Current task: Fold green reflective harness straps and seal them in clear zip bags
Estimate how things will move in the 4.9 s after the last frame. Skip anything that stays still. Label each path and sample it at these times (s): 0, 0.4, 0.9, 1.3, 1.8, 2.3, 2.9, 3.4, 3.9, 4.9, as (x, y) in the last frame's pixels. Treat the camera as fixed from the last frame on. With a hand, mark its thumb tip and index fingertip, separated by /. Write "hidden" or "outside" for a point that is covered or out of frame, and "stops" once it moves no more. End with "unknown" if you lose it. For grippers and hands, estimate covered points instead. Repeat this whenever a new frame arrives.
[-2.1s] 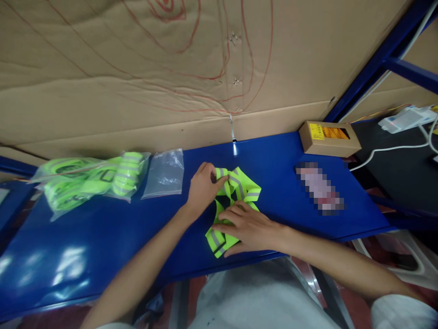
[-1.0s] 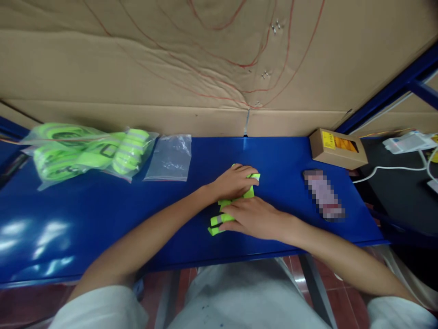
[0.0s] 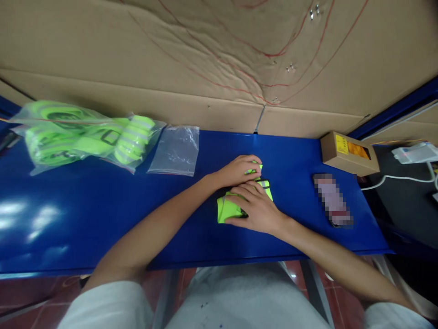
green reflective harness: (243, 196) (245, 195) (243, 191) (245, 187) (243, 193) (250, 191) (256, 188) (258, 193) (253, 186) (254, 187)
left hand: (261, 175)/(260, 177) (260, 172)/(261, 176) (258, 170)/(259, 173) (257, 173)/(260, 175) (255, 178)/(258, 180) (249, 207)/(244, 164) (255, 194)/(249, 174) (259, 200)/(254, 178) (256, 191)/(245, 176) (246, 179)/(244, 149)
right hand: (227, 222)/(225, 200) (240, 208)/(231, 206) (238, 215)/(225, 198) (239, 204)/(227, 196) (238, 188)/(233, 186) (242, 177)/(240, 180) (255, 163)/(255, 176) (260, 168)/(256, 171) (253, 204)/(247, 170) (253, 196)/(254, 176)

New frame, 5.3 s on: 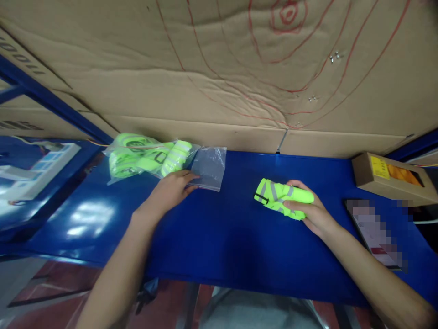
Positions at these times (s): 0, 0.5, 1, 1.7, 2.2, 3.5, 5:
green reflective harness: (283, 198) (277, 208) (278, 205) (282, 240) (271, 218) (261, 237) (246, 248)
small clear zip bag: (208, 168) (241, 185) (232, 177) (250, 201) (236, 180) (238, 187) (232, 183)
left hand: (196, 186)/(200, 179) (250, 205)/(252, 213) (243, 201)/(246, 204) (268, 237)/(267, 224) (248, 206)/(252, 200) (248, 203)/(253, 203) (246, 198)/(248, 201)
right hand: (285, 204)/(288, 187) (279, 213)/(275, 191) (278, 207)/(277, 189) (299, 252)/(288, 219) (276, 222)/(276, 202) (265, 252)/(251, 218) (248, 262)/(242, 232)

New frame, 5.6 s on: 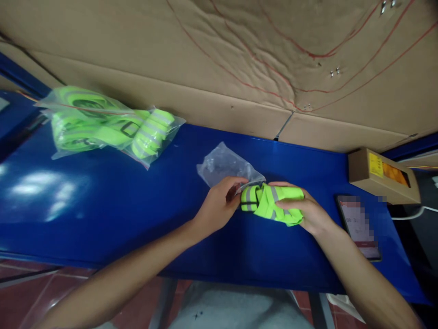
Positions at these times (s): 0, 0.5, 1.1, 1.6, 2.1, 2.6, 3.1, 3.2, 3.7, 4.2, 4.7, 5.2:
green reflective harness: (272, 203) (266, 203) (264, 203) (263, 194) (264, 195) (256, 189) (252, 192) (251, 192) (248, 191) (243, 184) (242, 181) (248, 177)
small clear zip bag: (228, 171) (217, 171) (215, 185) (222, 173) (228, 159) (233, 166) (239, 176) (238, 176) (243, 183) (242, 180) (241, 178) (247, 176)
left hand: (240, 195)/(248, 185) (248, 203)/(259, 191) (251, 216)/(266, 212) (255, 219)/(262, 223) (259, 202)/(262, 182) (266, 206)/(265, 187) (269, 212)/(271, 196) (269, 213)/(270, 196) (268, 215)/(267, 197) (256, 198)/(263, 199) (251, 190)/(263, 195) (253, 194)/(268, 197)
right hand: (275, 204)/(268, 183) (263, 202)/(262, 182) (262, 212)/(256, 189) (268, 195)/(268, 178) (270, 199)/(272, 182) (256, 200)/(270, 186) (275, 194)/(275, 188) (278, 191)/(275, 188) (265, 190)/(260, 177) (248, 203)/(259, 180) (248, 210)/(258, 175) (249, 206)/(262, 175)

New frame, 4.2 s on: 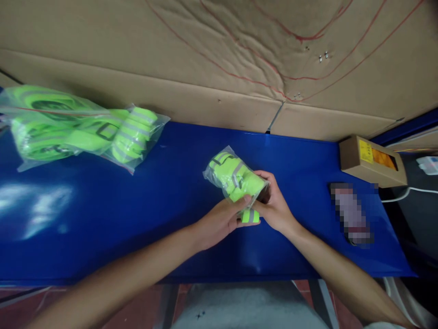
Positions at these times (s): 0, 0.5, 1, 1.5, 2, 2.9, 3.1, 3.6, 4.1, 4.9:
green reflective harness: (237, 181) (235, 178) (242, 174) (238, 174) (231, 164) (237, 166) (235, 156) (237, 163) (239, 163) (251, 201)
small clear zip bag: (235, 177) (234, 175) (240, 173) (238, 174) (231, 165) (237, 168) (233, 158) (237, 166) (238, 167) (252, 199)
left hand: (250, 195)/(258, 195) (244, 188)/(258, 190) (247, 191)/(263, 193) (247, 192)/(260, 193) (243, 185)/(248, 188) (246, 194)/(246, 196) (249, 196)/(247, 196) (241, 187)/(246, 190) (237, 178)/(244, 192) (237, 246)/(222, 177)
right hand: (242, 200)/(252, 176) (243, 208)/(252, 171) (244, 203)/(256, 170) (242, 200)/(254, 174) (256, 188)/(257, 168) (260, 182)/(259, 176) (262, 181)/(260, 189) (260, 182)/(256, 192) (264, 182)/(264, 192) (278, 206)/(274, 208)

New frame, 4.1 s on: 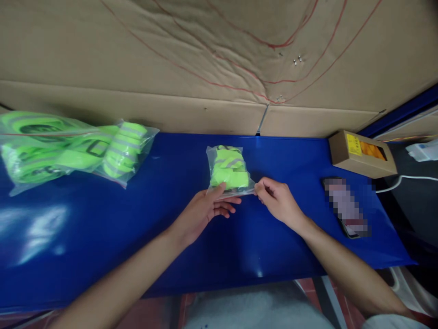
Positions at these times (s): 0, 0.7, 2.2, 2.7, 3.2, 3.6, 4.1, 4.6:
green reflective harness: (229, 168) (241, 205) (231, 236) (231, 229) (233, 236) (233, 236) (234, 242) (238, 246)
small clear zip bag: (229, 172) (241, 202) (229, 232) (229, 227) (232, 234) (232, 234) (233, 240) (237, 243)
left hand: (228, 183)/(237, 196) (225, 251)/(209, 183) (233, 192)/(235, 193) (230, 191)/(229, 191) (234, 198)/(237, 199) (234, 197)/(236, 199) (236, 202)/(239, 204) (239, 204)/(239, 205)
right hand: (255, 184)/(257, 194) (265, 207)/(264, 209) (250, 199)/(246, 196) (260, 193)/(259, 197) (256, 196)/(253, 200) (257, 199)/(256, 200) (255, 204)/(256, 207) (249, 207)/(250, 211)

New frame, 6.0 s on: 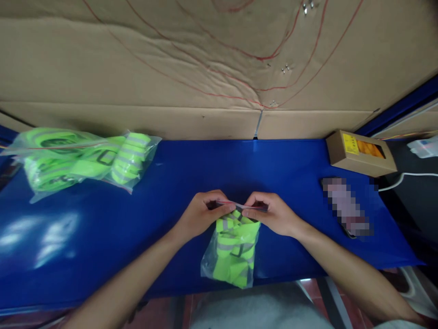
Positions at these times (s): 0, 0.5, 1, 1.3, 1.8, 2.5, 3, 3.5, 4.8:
green reflective harness: (233, 248) (234, 243) (234, 242) (235, 243) (233, 249) (243, 253) (242, 259) (242, 253) (246, 215)
small clear zip bag: (231, 245) (232, 241) (232, 239) (234, 241) (231, 246) (240, 251) (239, 257) (239, 251) (246, 210)
left hand: (235, 206)/(232, 211) (234, 203)/(234, 206) (236, 202)/(233, 206) (236, 203)/(234, 208) (237, 207)/(237, 207) (238, 208)/(236, 211) (243, 217)/(241, 220) (242, 214)/(246, 213) (236, 223)/(241, 187)
right hand: (241, 213)/(246, 214) (269, 194)/(265, 180) (296, 186)/(314, 169) (277, 199)/(285, 172) (247, 213)/(248, 215) (248, 211)/(249, 215) (244, 220)/(247, 221) (248, 214)/(249, 217) (275, 182)/(268, 184)

